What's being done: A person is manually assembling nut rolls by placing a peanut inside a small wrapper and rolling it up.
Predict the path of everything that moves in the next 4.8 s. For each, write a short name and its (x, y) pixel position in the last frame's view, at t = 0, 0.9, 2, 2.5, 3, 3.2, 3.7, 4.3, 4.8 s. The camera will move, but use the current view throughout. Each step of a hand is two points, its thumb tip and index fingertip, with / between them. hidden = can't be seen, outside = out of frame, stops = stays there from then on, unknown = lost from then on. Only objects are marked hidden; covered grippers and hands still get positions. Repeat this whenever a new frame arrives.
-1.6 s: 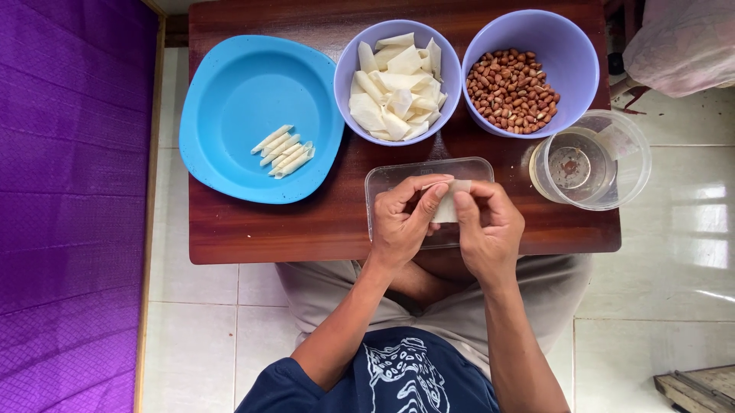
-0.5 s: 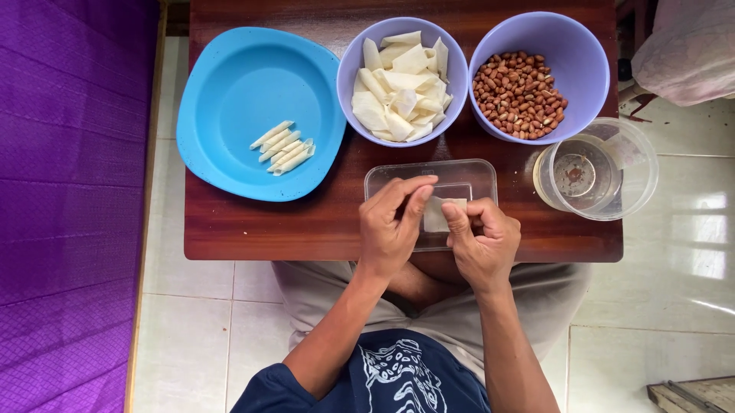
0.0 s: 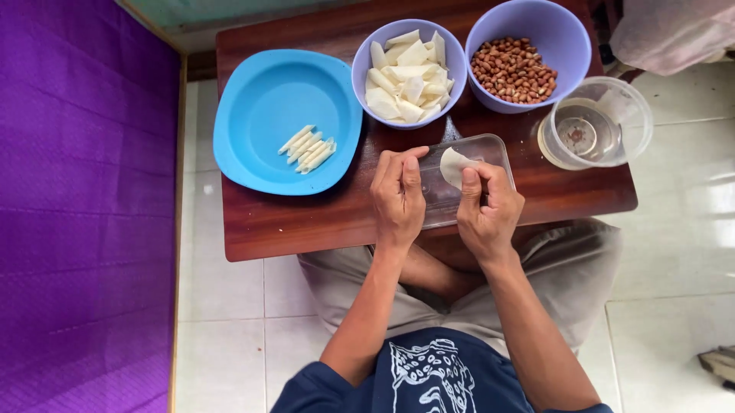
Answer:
small white pastry wrapper: (455, 168) (458, 185) (459, 175) (457, 177) (439, 177) (436, 178) (443, 173) (444, 175) (438, 179)
left hand: (410, 160)/(431, 149) (422, 172)/(436, 180) (446, 168)/(452, 157) (432, 174)/(445, 173) (406, 195)/(405, 175) (404, 193)/(405, 182) (423, 181)/(422, 180) (430, 193)/(429, 186) (430, 199)/(427, 198)
right hand: (473, 167)/(465, 169) (476, 183)/(467, 187) (471, 171)/(464, 155) (466, 170)/(463, 177) (448, 180)/(443, 176) (445, 178)/(436, 178) (455, 178)/(454, 165) (450, 188)/(449, 185) (450, 188)/(450, 185)

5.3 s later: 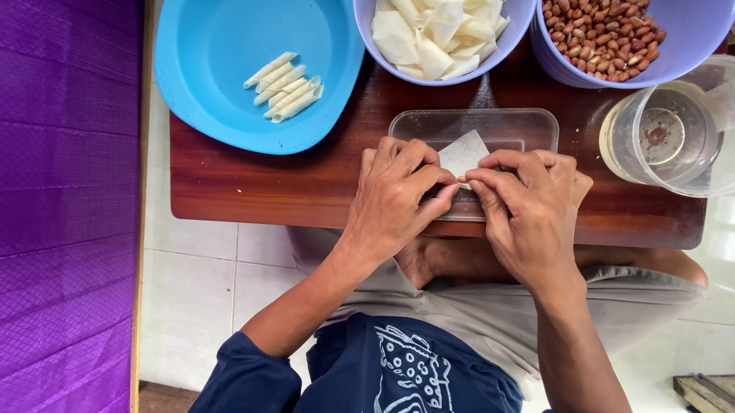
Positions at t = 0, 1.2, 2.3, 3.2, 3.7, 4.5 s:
small white pastry wrapper: (464, 157) (464, 158) (457, 157) (445, 152) stops
left hand: (451, 188)/(449, 184) (456, 188)/(456, 182) (450, 187)/(450, 181) (440, 181)/(440, 172) (441, 182)/(441, 177) (439, 179)/(439, 169)
right hand: (472, 182)/(467, 176) (469, 190)/(466, 180) (472, 187)/(461, 175) (459, 184)/(458, 178) (457, 180)/(458, 170) (463, 178)/(448, 159)

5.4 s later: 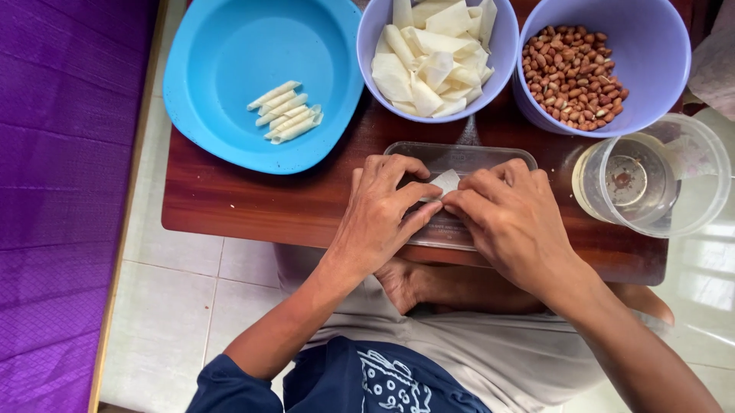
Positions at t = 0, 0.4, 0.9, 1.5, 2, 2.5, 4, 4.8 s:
small white pastry wrapper: (446, 184) (448, 185) (448, 185) (448, 181) (448, 181) (451, 179) (469, 180) (479, 195)
left hand: (437, 206)/(438, 196) (442, 207)/(437, 205) (442, 205)/(439, 205) (444, 200)/(439, 196) (442, 197)/(438, 195) (442, 194)/(440, 192) (428, 191)/(440, 178) (477, 206)/(478, 193)
right hand: (460, 212)/(447, 198) (460, 214)/(453, 200) (455, 203)/(455, 201) (453, 198)/(454, 191) (451, 195)/(450, 187) (452, 195)/(448, 189) (483, 186)/(474, 188) (489, 199)/(477, 199)

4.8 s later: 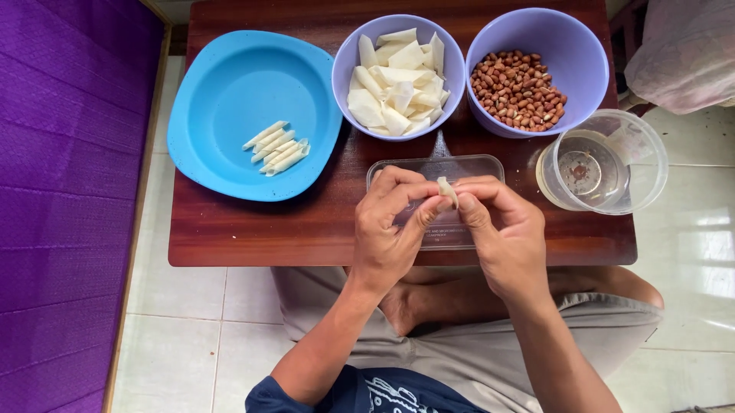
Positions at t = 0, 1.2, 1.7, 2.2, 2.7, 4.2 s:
small white pastry wrapper: (448, 192) (447, 221) (453, 216) (448, 220) (482, 189) (436, 230)
left hand: (447, 199)/(446, 188) (451, 215)/(455, 202) (444, 208)/(448, 176) (464, 221)/(464, 202) (478, 209)/(477, 208) (370, 147)/(405, 149)
right hand: (457, 195)/(448, 198) (448, 224)/(442, 223) (458, 222)/(448, 224) (453, 219)/(447, 224) (477, 199)/(463, 199) (438, 233)/(432, 229)

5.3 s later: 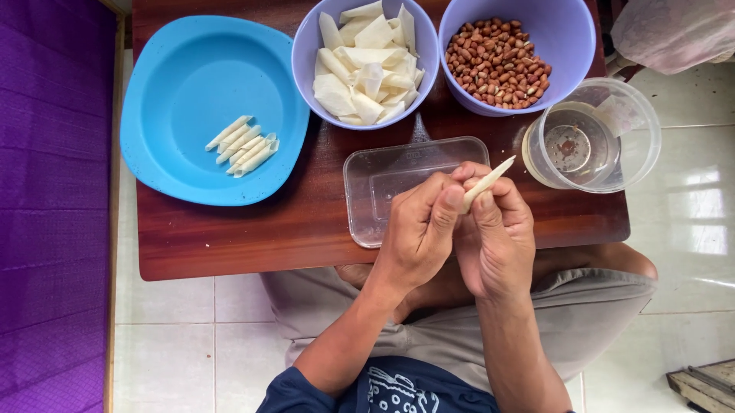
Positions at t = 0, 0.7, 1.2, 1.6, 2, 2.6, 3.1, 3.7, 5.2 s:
small white pastry wrapper: (486, 184) (419, 213) (318, 218) (196, 132) (206, 133) (207, 135) (198, 140) stops
left hand: (454, 187)/(462, 221) (415, 186)/(421, 186) (253, 203)/(255, 199) (159, 153)/(157, 134) (194, 144)/(193, 132) (195, 141)/(199, 138) (176, 138)/(177, 128) (270, 12)/outside (298, 55)/(291, 65)
right hand: (484, 193)/(468, 190) (423, 214)/(416, 219) (337, 228)/(328, 220) (225, 116)/(219, 118) (224, 122)/(215, 121) (228, 115)/(219, 121) (237, 71)/(208, 64) (358, 59)/(335, 36) (349, 76)/(309, 8)

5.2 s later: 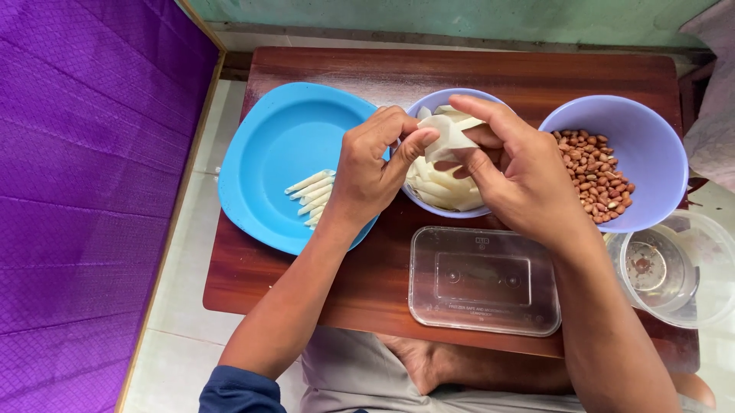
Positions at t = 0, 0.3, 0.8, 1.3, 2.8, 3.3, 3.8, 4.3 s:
small white pastry wrapper: (446, 137) (447, 143) (435, 138) (449, 141) (451, 149) (452, 158) (458, 155) (455, 146)
left hand: (438, 138)/(424, 143) (440, 144)/(414, 150) (427, 128)/(430, 124) (435, 140)/(433, 106) (427, 126)/(435, 159) (444, 130)/(438, 169) (443, 126)/(428, 179) (443, 128)/(423, 176)
right hand: (470, 161)/(453, 103) (461, 145)/(447, 128) (449, 152)/(445, 141) (471, 125)/(474, 119) (476, 121)/(468, 138) (463, 132)/(461, 124) (469, 122)/(464, 106) (470, 118)/(473, 97)

